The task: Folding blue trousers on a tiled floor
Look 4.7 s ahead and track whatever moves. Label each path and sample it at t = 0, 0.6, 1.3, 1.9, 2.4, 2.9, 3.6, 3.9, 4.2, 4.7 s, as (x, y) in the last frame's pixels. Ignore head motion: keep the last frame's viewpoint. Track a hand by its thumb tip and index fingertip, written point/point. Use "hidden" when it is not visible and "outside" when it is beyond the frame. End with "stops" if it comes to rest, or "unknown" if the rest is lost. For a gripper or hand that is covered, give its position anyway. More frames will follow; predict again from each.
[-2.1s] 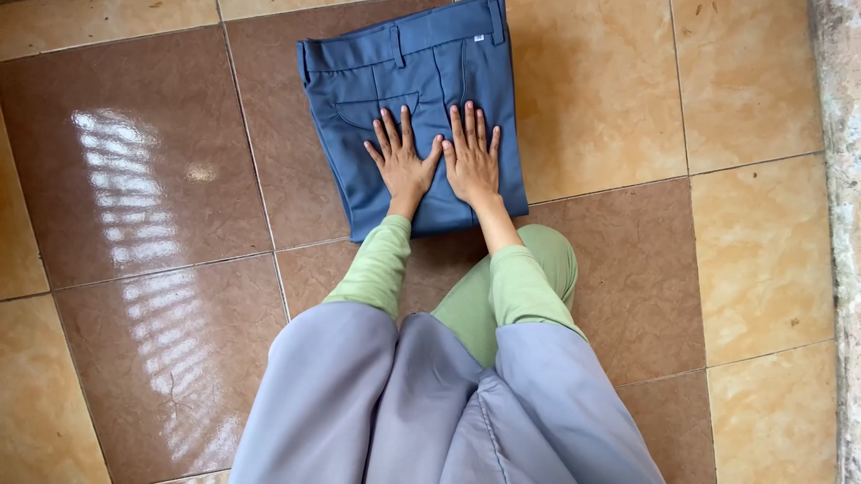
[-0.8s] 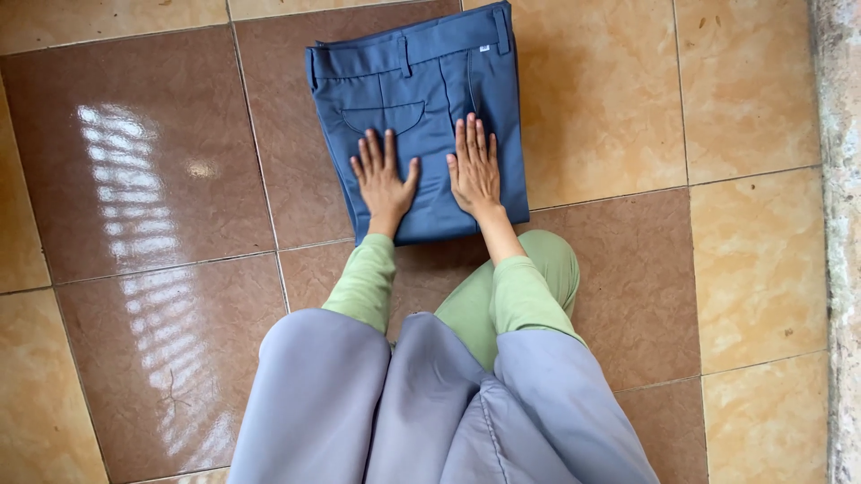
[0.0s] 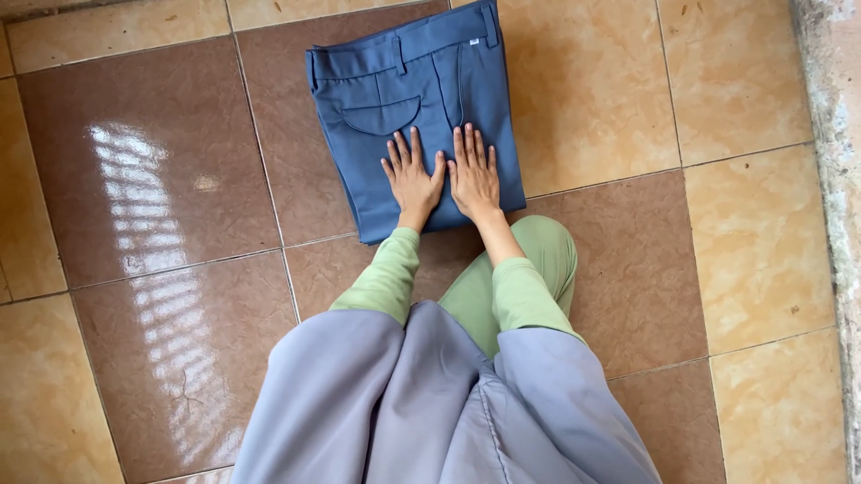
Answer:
left hand: (443, 154)/(413, 129) (472, 148)/(455, 118) (672, 219)/(683, 186) (734, 333)/(761, 308) (729, 418)/(763, 401) outside/(766, 480) outside outside outside outside
right hand: (450, 161)/(457, 129) (479, 157)/(490, 123) (671, 230)/(711, 211) (741, 344)/(786, 347) (743, 439)/(782, 451) outside outside outside outside outside

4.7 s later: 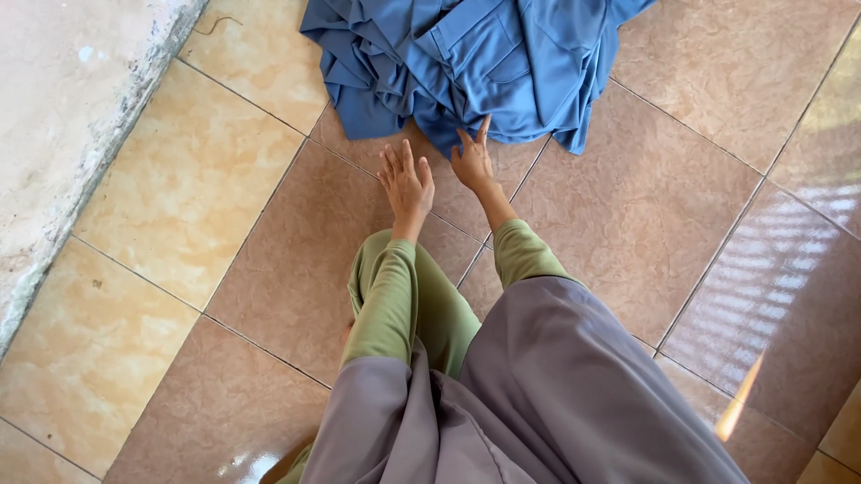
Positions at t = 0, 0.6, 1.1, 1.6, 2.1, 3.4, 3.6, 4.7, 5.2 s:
blue trousers with red label: (487, 65) (461, 94) (435, 149) (393, 189) (166, 314) outside outside outside outside
left hand: (424, 161)/(406, 140) (437, 144)/(414, 140) (385, 172)/(391, 168) (386, 190)/(385, 198) (175, 282)/(181, 280) (157, 458)/(128, 464) (147, 463)/(150, 453) outside/(107, 482) outside
right hand: (455, 148)/(459, 129) (440, 161)/(443, 169) (505, 166)/(493, 177) (469, 125)/(455, 136) (276, 152)/(289, 155) (154, 462)/(130, 427) (158, 445)/(114, 411) outside (180, 423)/(146, 433)

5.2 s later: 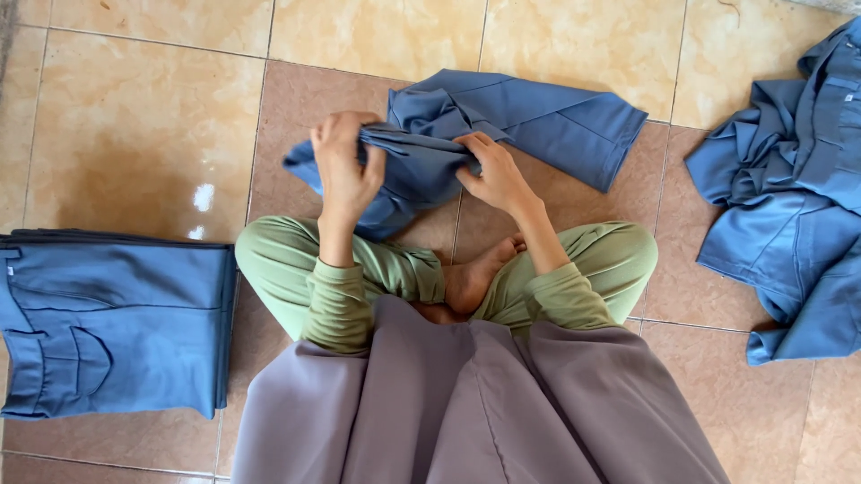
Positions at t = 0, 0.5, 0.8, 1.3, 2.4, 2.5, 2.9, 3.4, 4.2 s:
blue trousers with red label: (444, 141) (417, 141) (387, 137) (363, 148) (429, 80) (462, 29) (443, 102) (452, 116) (421, 121)
left hand: (370, 142)/(382, 123) (263, 111)/(286, 127) (159, 89)/(180, 88) (118, 73)/(96, 29) (201, 23)/(208, 6) outside (232, 152)/(237, 152) (425, 158)/(415, 197) (337, 145)/(348, 141)
right hand: (463, 170)/(450, 146) (449, 195)/(446, 177) (497, 133)/(495, 110) (482, 191)/(476, 177) (665, 66)/(667, 58) outside (520, 162)/(518, 156) (484, 177)/(485, 170) (517, 202)/(517, 172)

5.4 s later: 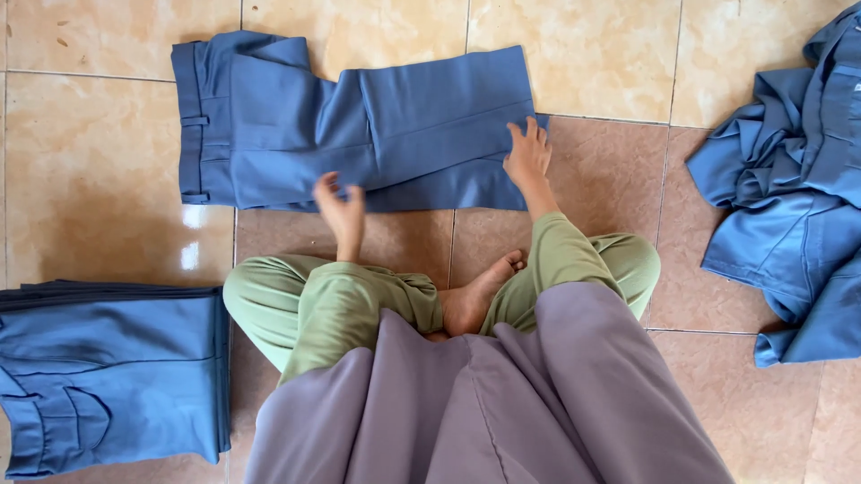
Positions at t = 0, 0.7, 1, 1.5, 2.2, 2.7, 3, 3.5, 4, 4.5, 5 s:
blue trousers with red label: (357, 132) (357, 138) (358, 138) (366, 143) (372, 132) (372, 132) (372, 132) (372, 132) (372, 132) (367, 137) (380, 135)
left hand: (352, 188)/(334, 171) (359, 205)/(360, 205) (374, 216)/(366, 206) (392, 212)/(393, 209) (410, 171)/(393, 142) (406, 168)/(388, 138) (405, 167)/(387, 136) (396, 171)/(389, 141) (402, 169)/(383, 139) (402, 169)/(385, 139) (409, 174)/(391, 142)
right hand: (510, 157)/(511, 127) (512, 208)/(517, 205) (530, 164)/(544, 167) (552, 160)/(556, 158) (568, 163)/(596, 153) (425, 167)/(425, 137) (543, 140)/(558, 117) (377, 183)/(376, 150) (507, 118)/(527, 92) (556, 163)/(582, 161) (586, 143)/(591, 142)

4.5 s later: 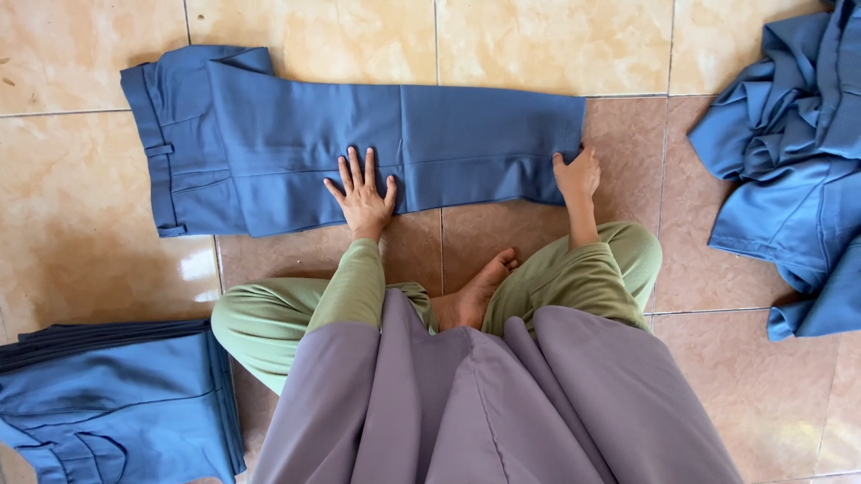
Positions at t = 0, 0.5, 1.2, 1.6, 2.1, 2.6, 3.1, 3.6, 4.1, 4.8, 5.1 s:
blue trousers with red label: (352, 141) (366, 143) (344, 161) (330, 157) (323, 158) (351, 154) (390, 155) (377, 150) (369, 148) (360, 144) (360, 144)
left hand: (391, 179)/(370, 149) (399, 183)/(377, 151) (490, 158)/(486, 152) (440, 163)/(423, 144) (388, 177)/(368, 161) (437, 187)/(423, 176) (478, 185)/(468, 173) (416, 173)/(408, 161) (376, 173)/(365, 160) (405, 179)/(394, 149) (398, 183)/(395, 151)
right hand: (555, 154)/(583, 149) (587, 134)/(592, 131) (509, 158)/(527, 129) (486, 171)/(490, 155) (485, 167)/(496, 160) (538, 168)/(548, 161) (589, 164)/(600, 160) (533, 171)/(551, 145) (511, 177)/(525, 147) (452, 178)/(465, 146) (396, 182)/(398, 148)

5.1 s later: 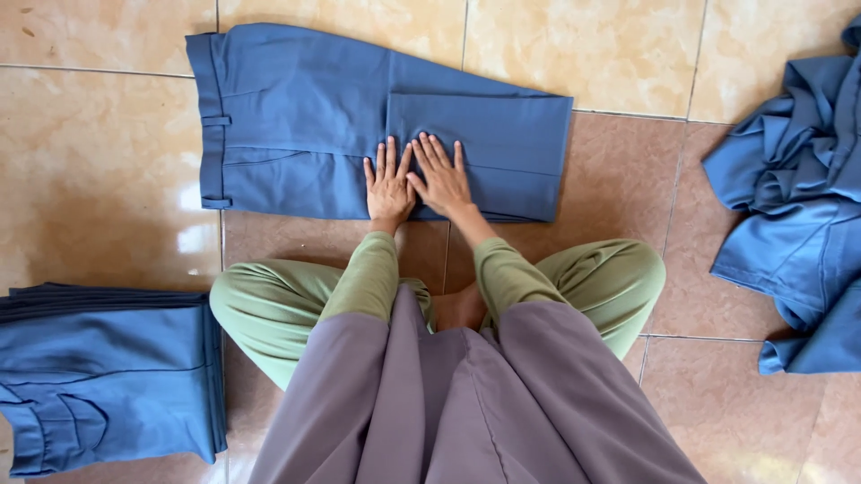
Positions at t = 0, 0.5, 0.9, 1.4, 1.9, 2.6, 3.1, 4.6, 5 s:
blue trousers with red label: (377, 132) (377, 132) (377, 132) (377, 132) (377, 135) (456, 151) (421, 153) (373, 143) (376, 144)
left hand: (410, 176)/(411, 144) (413, 173)/(411, 142) (416, 174)/(413, 143) (413, 174)/(411, 142) (412, 173)/(407, 143) (485, 208)/(470, 161) (478, 158)/(476, 161) (288, 154)/(280, 154) (300, 162)/(286, 153)
right hand: (408, 175)/(413, 141) (530, 129)/(550, 100) (430, 172)/(438, 138) (516, 157)/(533, 128) (541, 159)/(563, 152) (637, 154)/(649, 150) (519, 155)/(539, 139) (450, 161)/(465, 160) (445, 165)/(465, 157)

